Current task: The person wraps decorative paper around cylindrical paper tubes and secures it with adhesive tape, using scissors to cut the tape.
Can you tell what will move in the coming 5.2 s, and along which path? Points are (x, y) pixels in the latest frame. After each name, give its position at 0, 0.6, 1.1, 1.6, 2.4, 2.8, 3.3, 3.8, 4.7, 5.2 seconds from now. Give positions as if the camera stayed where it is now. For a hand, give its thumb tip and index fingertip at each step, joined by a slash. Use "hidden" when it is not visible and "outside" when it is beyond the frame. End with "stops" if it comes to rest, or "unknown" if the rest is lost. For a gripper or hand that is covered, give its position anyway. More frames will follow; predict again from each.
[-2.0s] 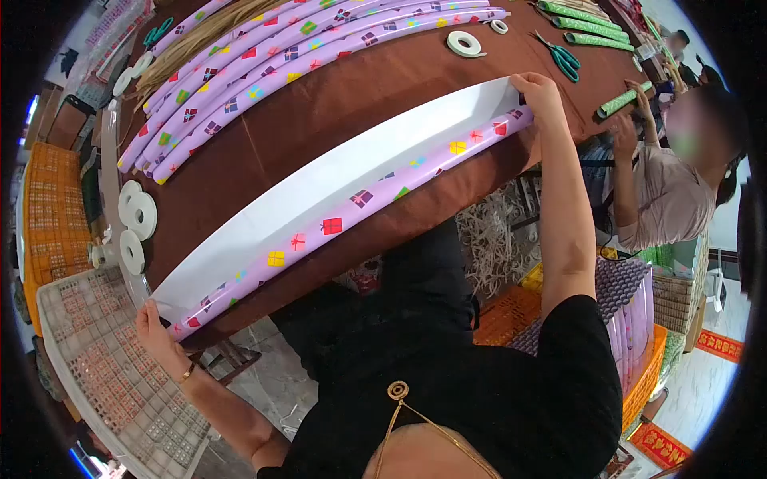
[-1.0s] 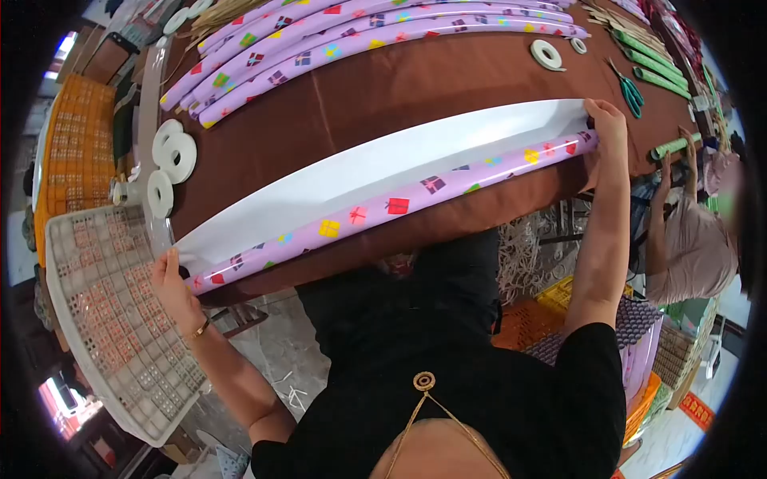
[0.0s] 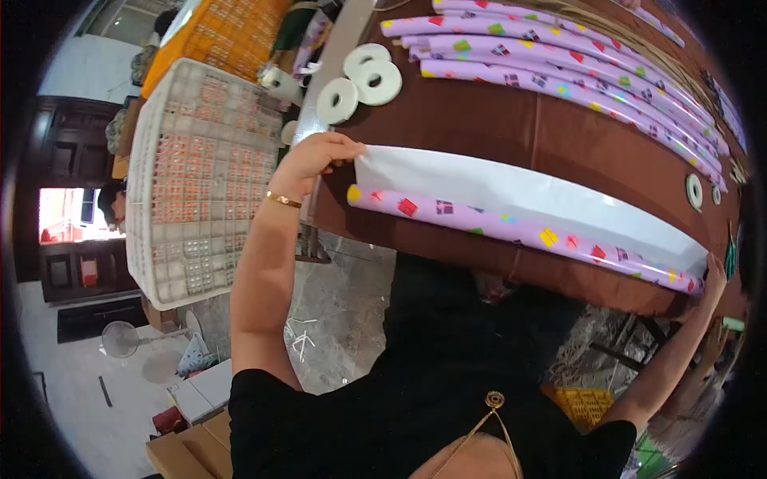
purple gift-print wrapping paper roll: (554, 228) (555, 214) (559, 211) (565, 235) (563, 235) (579, 230) (587, 233) (580, 238) (568, 236) (564, 232)
long tan paper strip: hidden hidden hidden hidden hidden hidden (559, 18) (544, 95) (641, 137) (580, 243)
left hand: (360, 146)/(357, 152) (345, 137)/(352, 147) (306, 128)/(323, 133) (440, 220)/(444, 192) (444, 222)/(440, 189) (458, 228)/(454, 194) (471, 232)/(472, 200) (497, 195)/(497, 181) (477, 179)/(491, 183) (440, 211)/(423, 192)
right hand: (712, 252)/(709, 253) (710, 252)/(708, 254) (712, 252)/(709, 254) (707, 254)/(707, 258) (713, 246)/(718, 262) (702, 103)/(704, 100) (566, 15)/(564, 13) (575, 104)/(570, 94) (643, 187)/(636, 171) unknown

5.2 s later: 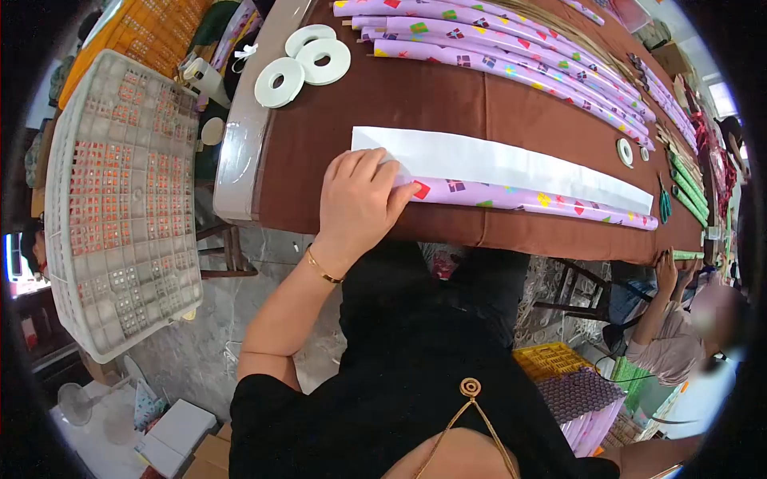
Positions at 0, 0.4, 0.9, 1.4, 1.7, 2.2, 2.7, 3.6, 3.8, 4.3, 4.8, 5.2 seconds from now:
long tan paper strip: (562, 195) (515, 272) (454, 210) (453, 200) (455, 197) (458, 197) (456, 198) (459, 204) (481, 201) (524, 149) stops
left hand: (412, 186)/(392, 169) (395, 174)/(386, 159) (365, 153)/(359, 138) (353, 138)/(347, 142) (351, 132)/(344, 138) (350, 133)/(340, 136) (350, 134)/(342, 138) (436, 176)/(409, 140) (434, 177)/(409, 140) (431, 173)/(411, 140) stops

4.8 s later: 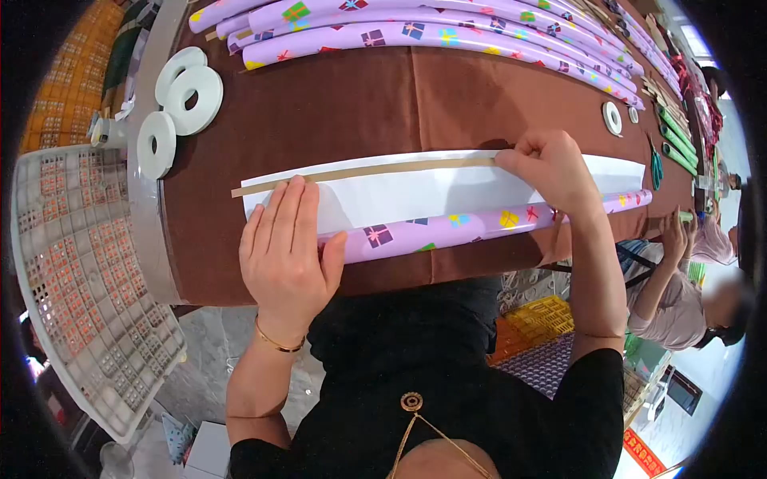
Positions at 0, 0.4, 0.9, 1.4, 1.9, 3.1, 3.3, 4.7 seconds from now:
long tan paper strip: (485, 162) (485, 160) (482, 162) (458, 179) (461, 178) (490, 173) (489, 174) (497, 175)
left hand: (339, 228)/(310, 186) (337, 227)/(309, 187) (422, 251)/(390, 190) (400, 276)/(361, 215) (480, 260)/(450, 191) (494, 253)/(476, 181) stops
right hand: (502, 156)/(521, 162) (497, 154)/(518, 158) (502, 154)/(525, 158) (476, 172)/(500, 173) (476, 170)/(500, 172) (571, 167)/(581, 173) (570, 169)/(578, 168) (567, 203)/(574, 173)

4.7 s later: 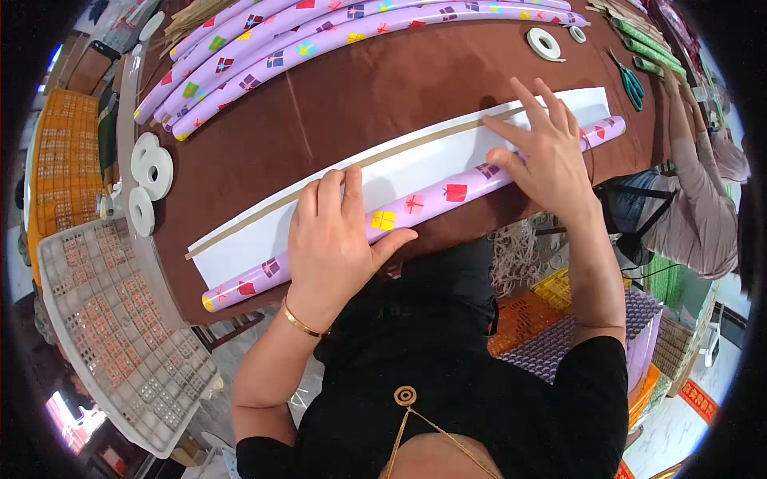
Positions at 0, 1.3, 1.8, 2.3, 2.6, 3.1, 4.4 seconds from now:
long tan paper strip: (383, 154) (385, 165) (388, 162) (391, 160) (391, 159) (394, 162) (410, 151)
left hand: (407, 232)/(352, 171) (491, 191)/(462, 142) (499, 196)/(469, 138) (498, 204)/(463, 136) (496, 201)/(466, 134) (513, 204)/(487, 134) (512, 202)/(491, 139)
right hand: (487, 156)/(493, 120) (505, 117)/(511, 113) (540, 117)/(545, 107) (568, 105)/(572, 102) stops

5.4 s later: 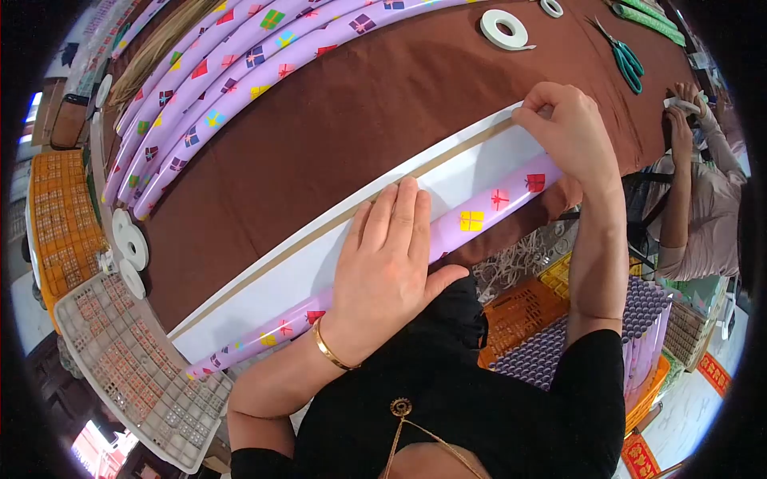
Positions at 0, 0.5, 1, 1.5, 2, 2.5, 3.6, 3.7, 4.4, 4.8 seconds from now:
long tan paper strip: (326, 226) (328, 226) (340, 215) (351, 207) (326, 220) (288, 242) (275, 245) stops
left hand: (457, 272)/(419, 195) (455, 269)/(423, 195) (502, 238)/(483, 157) (501, 236)/(490, 156) (486, 243)/(474, 165) (386, 295)/(349, 241) (272, 351)/(214, 320) (272, 350)/(215, 320) (234, 359)/(186, 336) (217, 359)/(178, 341)
right hand: (522, 112)/(533, 109) (519, 110)/(530, 107) (516, 109)/(531, 106) (560, 93)/(572, 98) (524, 106)/(567, 54) (525, 100)/(572, 53) (542, 83)/(573, 50) (545, 82)/(575, 49) (554, 79)/(579, 49) (555, 76)/(579, 49)

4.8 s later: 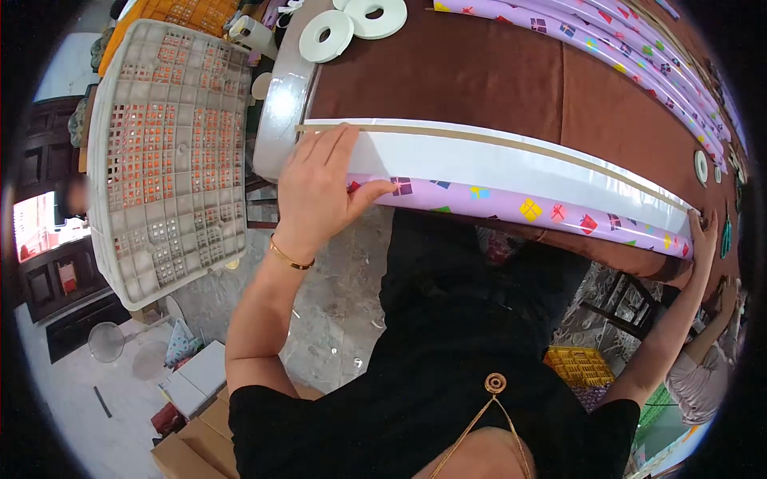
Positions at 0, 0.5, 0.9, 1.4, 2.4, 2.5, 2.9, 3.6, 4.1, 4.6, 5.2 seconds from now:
purple gift-print wrapping paper roll: (533, 201) (533, 201) (536, 195) (537, 198) (551, 185) (553, 185) (581, 175) (630, 145) (607, 145) (596, 157) (609, 133)
long tan paper strip: (538, 151) (538, 151) (538, 151) (543, 161) (559, 132) (562, 131) (576, 147) hidden hidden hidden hidden
left hand: (393, 189)/(352, 130) (395, 197)/(367, 139) (416, 205)/(434, 167) (405, 208)/(420, 182) (392, 167)/(404, 158) (390, 160)/(404, 154) (545, 186)/(562, 152) (618, 194)/(594, 177) (607, 189)/(584, 176) (630, 185)/(606, 180) (656, 155)/(630, 145)
right hand: (694, 210)/(710, 207) (703, 216)/(717, 213) (655, 260)/(669, 228) (657, 252)/(665, 233) (682, 241)/(691, 231) (682, 241)/(691, 231) (708, 227)/(726, 207) (681, 203)/(676, 177) (653, 209)/(649, 185) (605, 218)/(600, 194) (639, 235)/(610, 206)

